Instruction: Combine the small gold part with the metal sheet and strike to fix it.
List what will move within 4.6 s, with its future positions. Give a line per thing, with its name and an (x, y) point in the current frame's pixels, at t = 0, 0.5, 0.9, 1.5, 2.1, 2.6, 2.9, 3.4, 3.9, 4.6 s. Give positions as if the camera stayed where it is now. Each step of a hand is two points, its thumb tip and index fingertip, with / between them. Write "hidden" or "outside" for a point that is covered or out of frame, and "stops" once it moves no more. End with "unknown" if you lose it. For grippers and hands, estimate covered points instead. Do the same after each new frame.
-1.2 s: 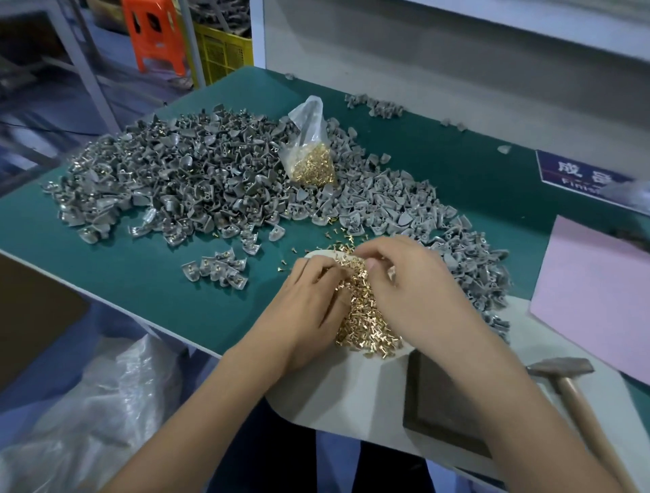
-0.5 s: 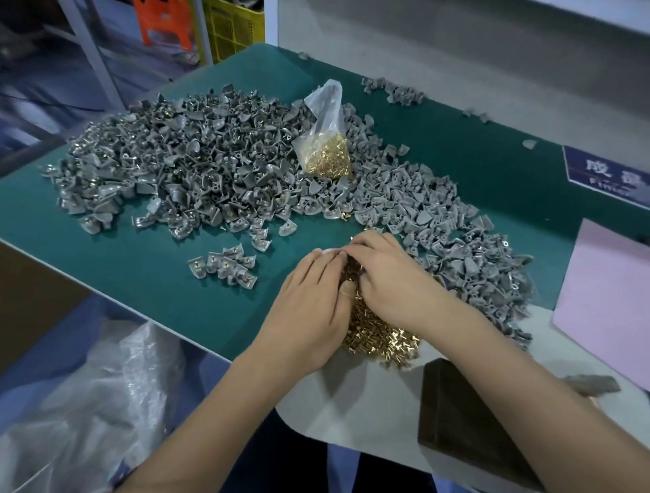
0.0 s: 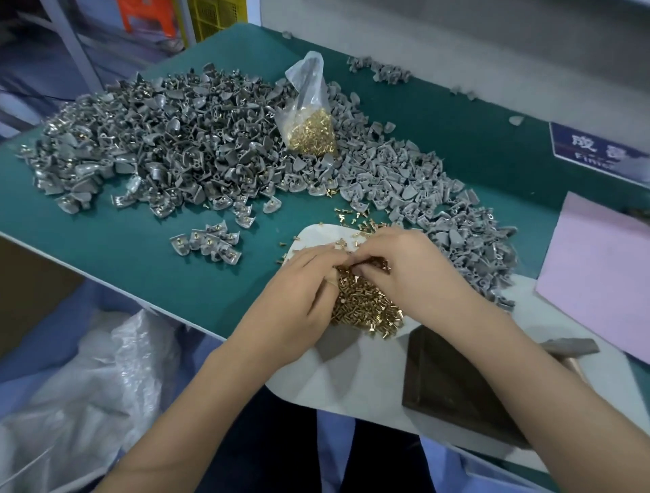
small grey piece with metal sheet: hidden hidden (510, 335) (525, 348) (510, 410) (488, 395) stops
small gold rivet: hidden hidden hidden hidden (551, 390) (494, 391) (492, 390) stops
left hand: (330, 273)/(350, 259) (448, 278)/(458, 258) (511, 330)/(532, 324) (529, 350)/(532, 346) (500, 415)/(519, 408) (478, 395)/(486, 389) (481, 394)/(486, 394) (483, 395)/(488, 393) (481, 392)/(485, 391) (483, 394)/(487, 387)
right hand: (353, 270)/(343, 263) (500, 252)/(500, 249) (619, 330)/(609, 323) (645, 354)/(640, 347) (551, 393)/(560, 394) (500, 401)/(499, 412) (498, 394)/(493, 398) (495, 394)/(490, 399) (496, 393)/(482, 391) (491, 393)/(487, 390)

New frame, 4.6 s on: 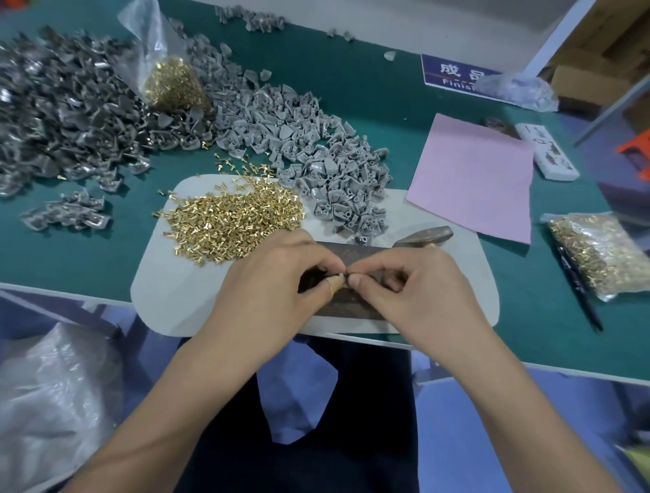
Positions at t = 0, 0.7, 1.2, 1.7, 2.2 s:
wooden-handled hammer: (429, 243) (432, 246) (402, 272) (394, 274) (449, 247)
right hand: (350, 278)/(345, 275) (451, 264)/(427, 262) (417, 286)/(393, 279) (411, 287)/(387, 276) (468, 270)/(455, 236)

